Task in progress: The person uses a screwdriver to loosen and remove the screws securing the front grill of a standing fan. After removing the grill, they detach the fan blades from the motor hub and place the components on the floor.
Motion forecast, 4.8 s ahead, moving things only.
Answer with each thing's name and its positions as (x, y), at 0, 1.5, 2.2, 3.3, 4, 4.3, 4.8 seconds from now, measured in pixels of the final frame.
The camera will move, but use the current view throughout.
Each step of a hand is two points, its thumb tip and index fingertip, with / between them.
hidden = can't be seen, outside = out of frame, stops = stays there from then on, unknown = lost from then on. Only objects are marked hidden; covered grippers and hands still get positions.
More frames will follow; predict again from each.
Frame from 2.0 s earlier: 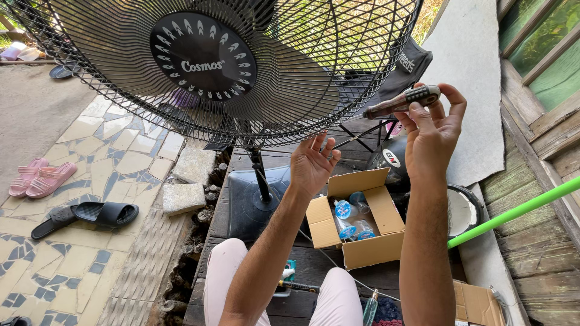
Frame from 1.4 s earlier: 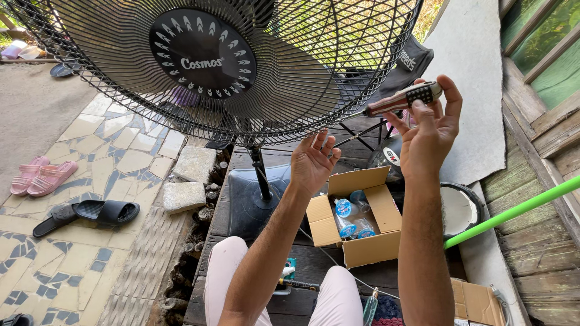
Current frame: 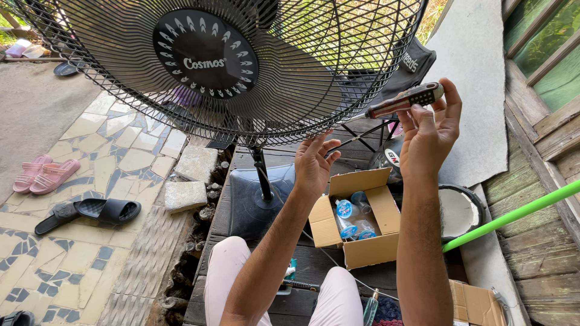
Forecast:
left hand: (321, 135)/(323, 133) (320, 134)/(327, 133) (321, 134)/(327, 133) (324, 136)/(332, 136) stops
right hand: (416, 106)/(442, 81) (420, 100)/(441, 86) (422, 95)/(447, 77) (413, 95)/(454, 80) (425, 97)/(454, 81) (432, 108)/(460, 81) (433, 104)/(457, 82)

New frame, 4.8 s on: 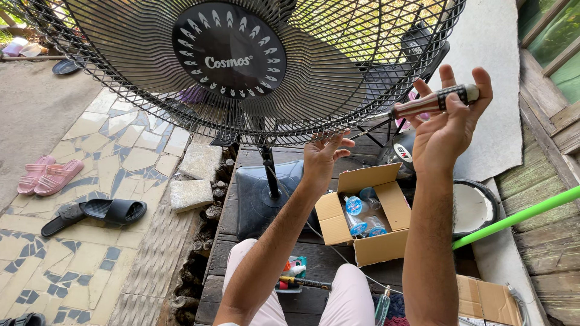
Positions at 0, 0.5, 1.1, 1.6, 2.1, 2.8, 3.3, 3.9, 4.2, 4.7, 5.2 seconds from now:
right hand: (453, 98)/(478, 75) (450, 96)/(475, 78) (454, 94)/(472, 82) (452, 99)/(473, 80) (455, 109)/(476, 83) (453, 100)/(471, 83) (449, 104)/(478, 83) (446, 103)/(480, 82) (449, 105)/(482, 81) (451, 110)/(484, 84) (449, 104)/(483, 80)

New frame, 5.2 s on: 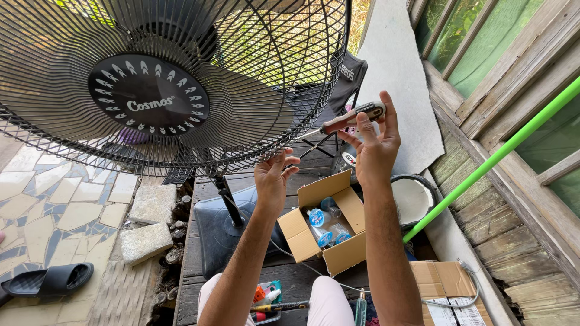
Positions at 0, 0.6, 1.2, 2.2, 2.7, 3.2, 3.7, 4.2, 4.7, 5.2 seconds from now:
screwdriver with stars-and-stripes handle: (344, 120) (343, 121) (344, 126) (339, 123) (343, 121) (341, 120) (342, 119) (340, 119) (337, 112) (336, 112)
right hand: (361, 116)/(382, 93) (356, 119)/(381, 96) (360, 120)/(380, 100) (353, 121)/(375, 96) (361, 123)/(386, 92) (348, 114)/(378, 90) (355, 107)/(371, 88) (356, 106)/(367, 90) (354, 108)/(371, 82) (354, 102)/(364, 81)

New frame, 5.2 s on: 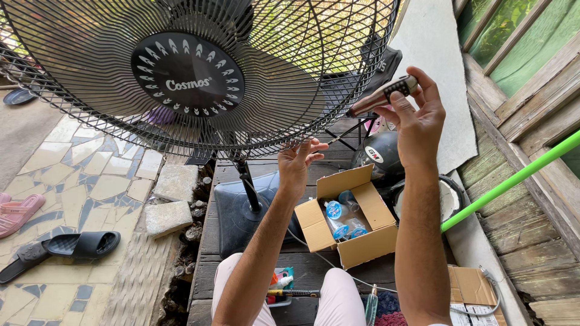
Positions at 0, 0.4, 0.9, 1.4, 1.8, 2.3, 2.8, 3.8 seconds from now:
screwdriver with stars-and-stripes handle: (372, 101) (373, 106) (376, 109) stops
right hand: (394, 92)/(407, 70) (397, 92)/(406, 74) (392, 94)/(407, 79) (394, 96)/(404, 81) (394, 95)/(408, 79) (397, 93)/(407, 87) (406, 98)/(407, 95) (395, 95)/(403, 88)

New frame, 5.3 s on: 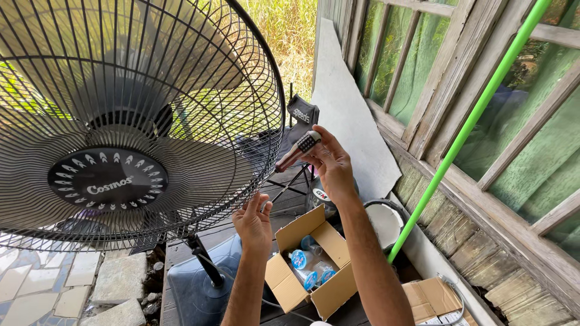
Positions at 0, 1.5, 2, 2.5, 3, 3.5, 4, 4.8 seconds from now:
screwdriver with stars-and-stripes handle: (293, 157) (294, 157) (297, 164) (308, 204) (280, 220) (277, 225) (279, 230) (266, 236)
black Cosmos front fan grill: (108, 178) (108, 178) (108, 178) (108, 178) (108, 178) (108, 178) (139, 240) outside
left hand: (256, 195)/(257, 198) (258, 193)/(257, 197) (258, 196)/(257, 198) (251, 202)/(254, 201) (250, 204)/(258, 203) (251, 205)/(259, 208) (253, 226)/(260, 223) outside/(141, 288)
right hand: (319, 144)/(315, 128) (313, 151)/(318, 128) (313, 159)/(318, 130) (287, 175)/(288, 171) (252, 200)/(259, 203) (252, 199)/(258, 201) (258, 201)/(261, 202) (250, 209)/(247, 210)

